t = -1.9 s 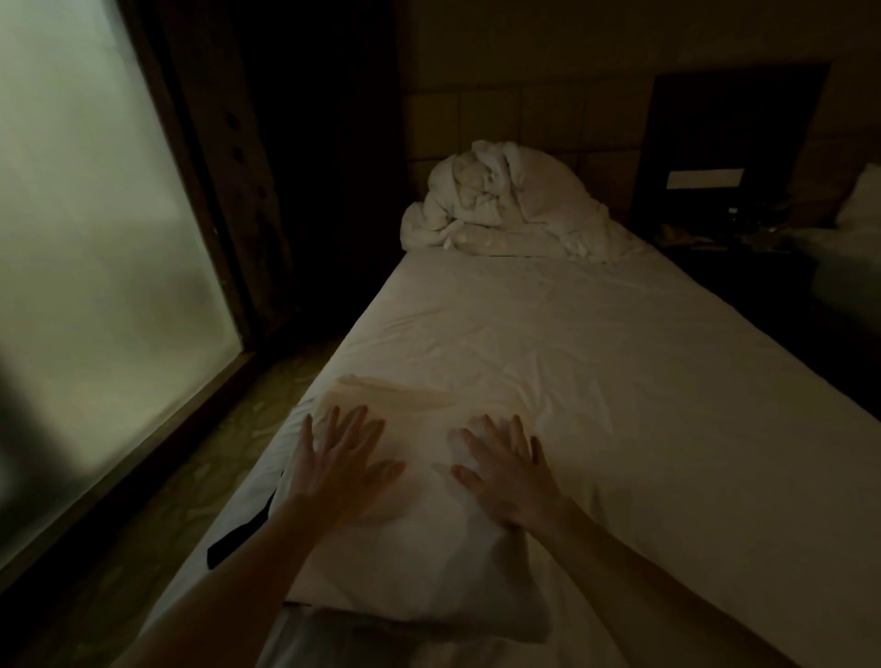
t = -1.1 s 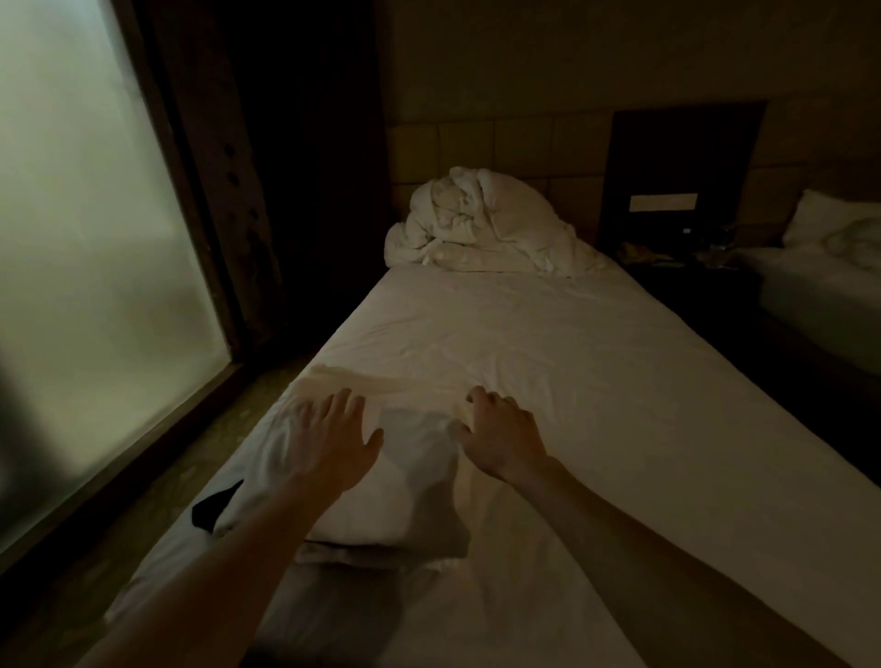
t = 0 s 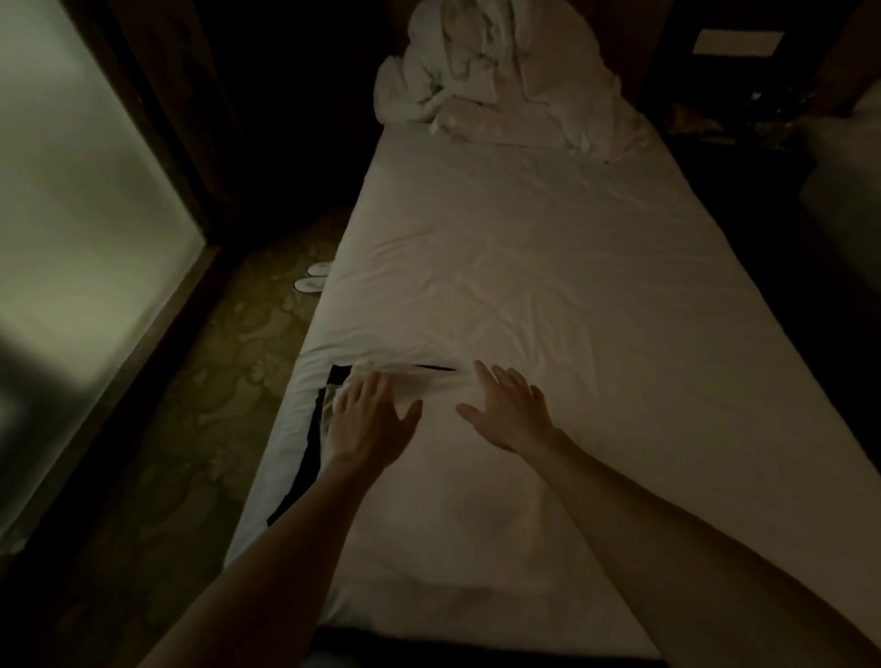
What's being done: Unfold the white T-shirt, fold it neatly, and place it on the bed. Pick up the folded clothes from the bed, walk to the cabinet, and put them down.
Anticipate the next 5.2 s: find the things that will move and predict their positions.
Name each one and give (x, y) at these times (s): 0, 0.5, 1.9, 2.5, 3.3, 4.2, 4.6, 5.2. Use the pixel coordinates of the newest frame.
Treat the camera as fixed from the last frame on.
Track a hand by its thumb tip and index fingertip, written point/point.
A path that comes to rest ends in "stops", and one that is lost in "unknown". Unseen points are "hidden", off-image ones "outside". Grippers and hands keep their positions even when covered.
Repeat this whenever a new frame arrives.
folded clothes stack with white T-shirt on top: (440, 482) (440, 482) (424, 464) (439, 474) (441, 471) (451, 481) (409, 500) (412, 491)
left hand: (420, 398)/(390, 373) (370, 416)/(339, 380) (409, 427)/(382, 416) (415, 450)/(393, 428) (413, 459)/(407, 430) (408, 422)/(383, 391) (360, 464)/(342, 464) (372, 441)/(341, 459)
right hand: (459, 402)/(481, 358) (449, 391)/(485, 346) (429, 447)/(441, 428) (459, 440)/(489, 437) (463, 458)/(488, 432) (487, 448)/(497, 427) (448, 465)/(448, 441) (450, 434)/(462, 417)

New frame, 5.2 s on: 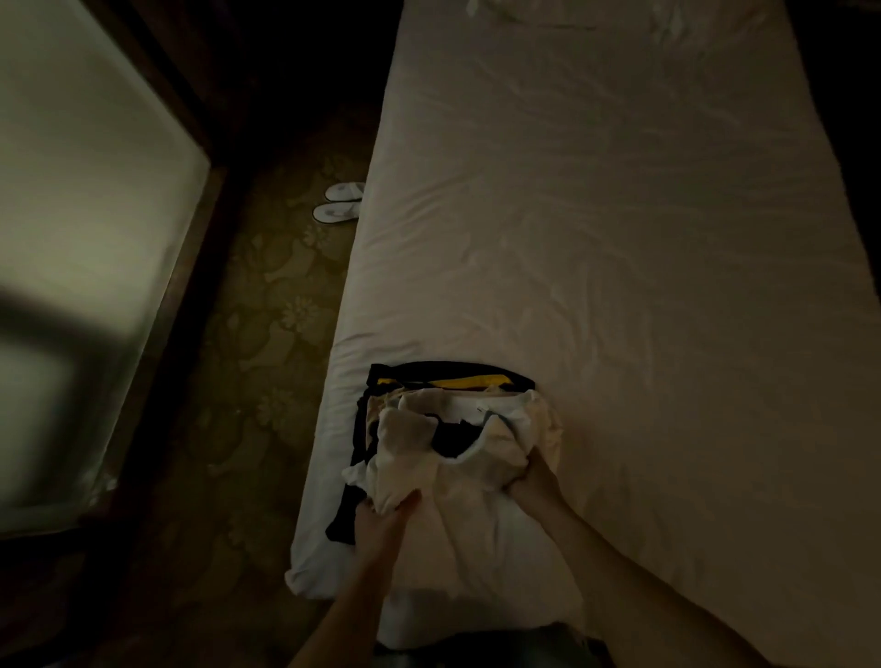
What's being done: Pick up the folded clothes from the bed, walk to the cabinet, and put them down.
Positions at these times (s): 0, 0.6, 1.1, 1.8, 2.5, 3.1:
folded clothes stack with white T-shirt on top: (461, 516) (473, 511) (485, 491) (362, 558) (159, 622) (304, 659)
left hand: (425, 492)/(393, 495) (423, 471)/(390, 470) (429, 464)/(383, 445) (262, 595)/(228, 549) outside (224, 660)/(207, 620)
right hand: (501, 469)/(511, 443) (522, 491)/(541, 465) (538, 462)/(566, 432) (410, 480)/(437, 391) (184, 526)/(251, 417) (310, 617)/(396, 514)

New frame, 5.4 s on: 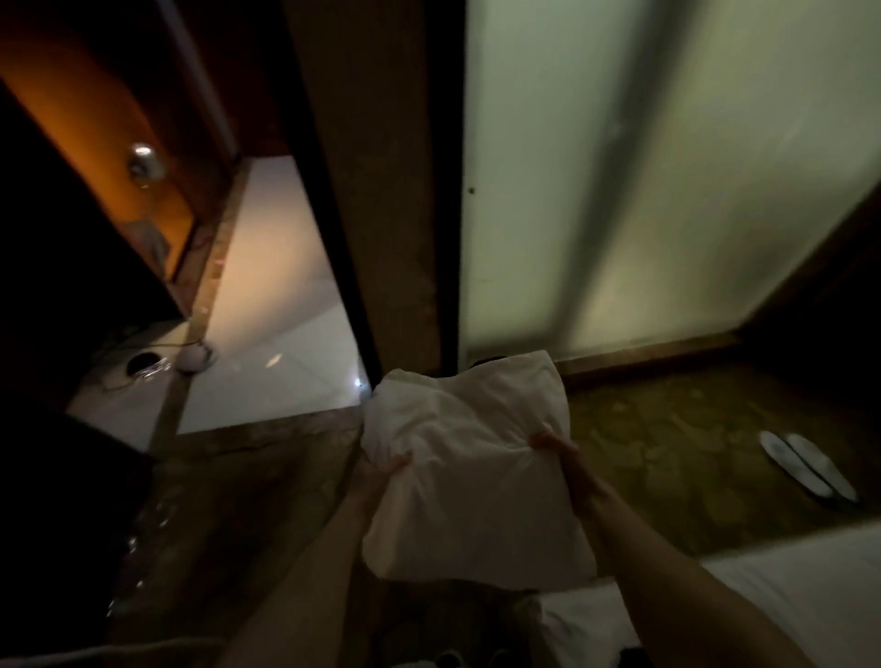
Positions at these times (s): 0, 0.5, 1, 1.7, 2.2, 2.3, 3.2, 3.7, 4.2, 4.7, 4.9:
folded clothes stack with white T-shirt on top: (472, 475) (311, 460) (200, 413) (180, 292) (137, 244) (128, 236) (171, 151) (181, 124) (202, 98) (194, 90) (180, 86)
right hand: (527, 441)/(519, 442) (347, 410)/(357, 413) (225, 370)/(244, 379) (194, 247)/(212, 262) (168, 210)/(178, 211) (159, 204)/(171, 207) (188, 130)/(205, 139) (198, 109)/(210, 117) (215, 84)/(219, 91) (197, 66)/(203, 75) (179, 63)/(187, 73)

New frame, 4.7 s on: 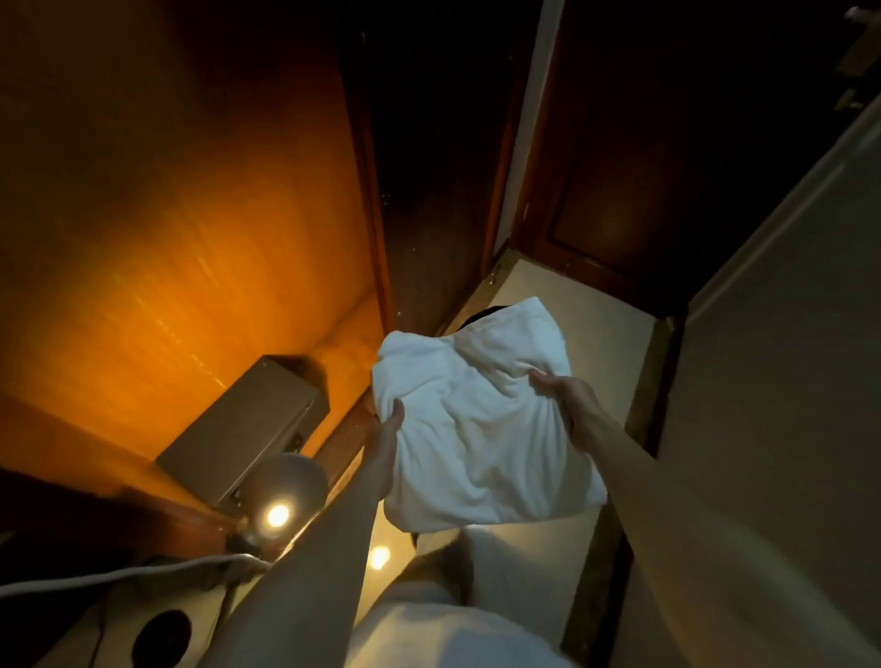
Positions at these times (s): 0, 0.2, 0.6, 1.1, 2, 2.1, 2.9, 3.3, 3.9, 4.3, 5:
folded clothes stack with white T-shirt on top: (478, 420) (454, 346) (396, 271) (359, 232) (338, 307) (340, 315) (349, 355) (345, 359) (338, 354) stops
left hand: (398, 394)/(387, 404) (381, 348)/(371, 363) (358, 302)/(352, 321) (336, 281)/(317, 302) (324, 350)/(308, 341) (327, 354)/(313, 347) (321, 373)/(314, 380) (317, 377)/(304, 385) (345, 362)/(327, 358) (336, 359)/(318, 355) (339, 354)/(322, 349)
right hand: (525, 384)/(525, 384) (488, 318)/(493, 325) (424, 253)/(430, 261) (366, 232)/(369, 242) (346, 297)/(351, 299) (348, 299)/(353, 302) (348, 332)/(353, 323) (345, 336)/(356, 331) (345, 357)/(340, 343) (335, 355)/(330, 340) (334, 348)/(326, 336)

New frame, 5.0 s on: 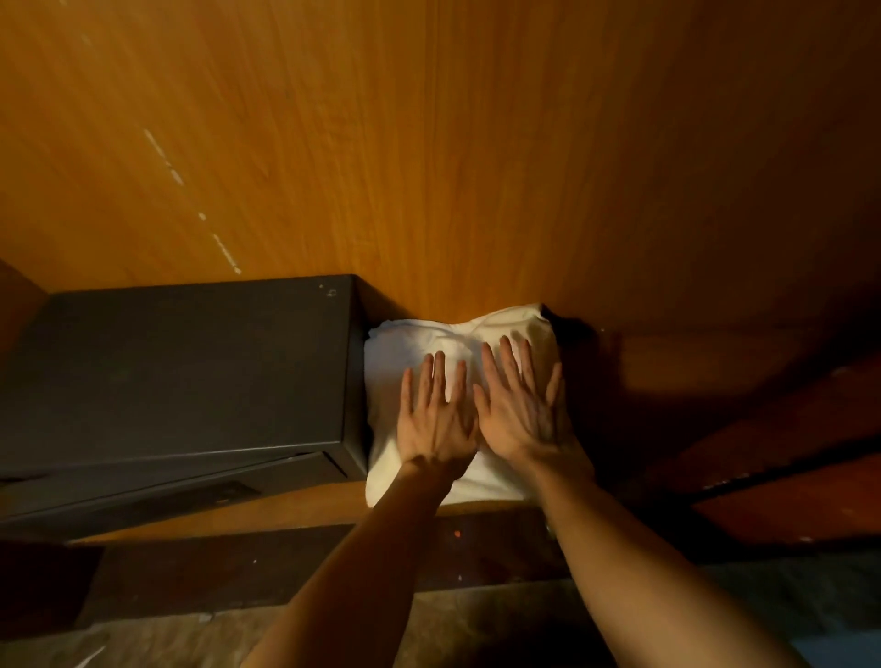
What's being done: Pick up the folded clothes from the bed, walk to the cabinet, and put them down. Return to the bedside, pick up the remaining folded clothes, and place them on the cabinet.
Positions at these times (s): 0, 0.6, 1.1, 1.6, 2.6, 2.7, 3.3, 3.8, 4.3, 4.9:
left hand: (476, 402)/(457, 359) (348, 299)/(279, 180) unknown
right hand: (478, 381)/(489, 340) (400, 273)/(425, 170) unknown

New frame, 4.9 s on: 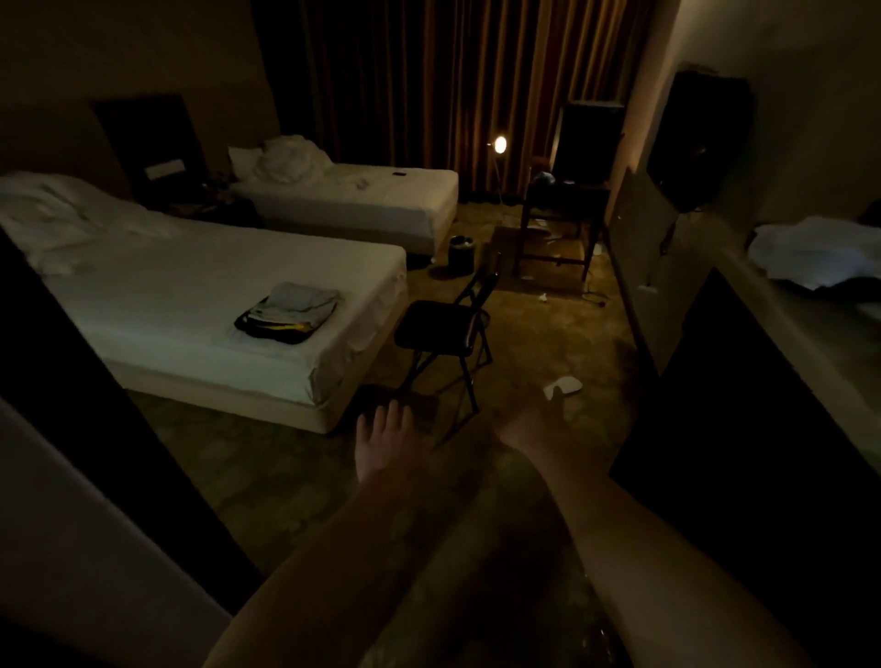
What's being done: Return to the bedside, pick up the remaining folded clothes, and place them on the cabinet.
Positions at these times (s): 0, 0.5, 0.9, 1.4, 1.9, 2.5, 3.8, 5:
left hand: (428, 434)/(407, 401) (394, 353)/(375, 334) (356, 307)/(340, 293) (335, 273)/(316, 267) (312, 258)/(292, 258) (257, 244)/(237, 249) (268, 294)/(247, 304) (280, 306)/(264, 321)
right hand: (497, 405)/(502, 398) (440, 331)/(442, 322) (392, 282)/(395, 274) (365, 253)/(363, 247) (335, 235)/(334, 234) (281, 229)/(279, 230) (284, 283)/(279, 283) (294, 296)/(299, 294)

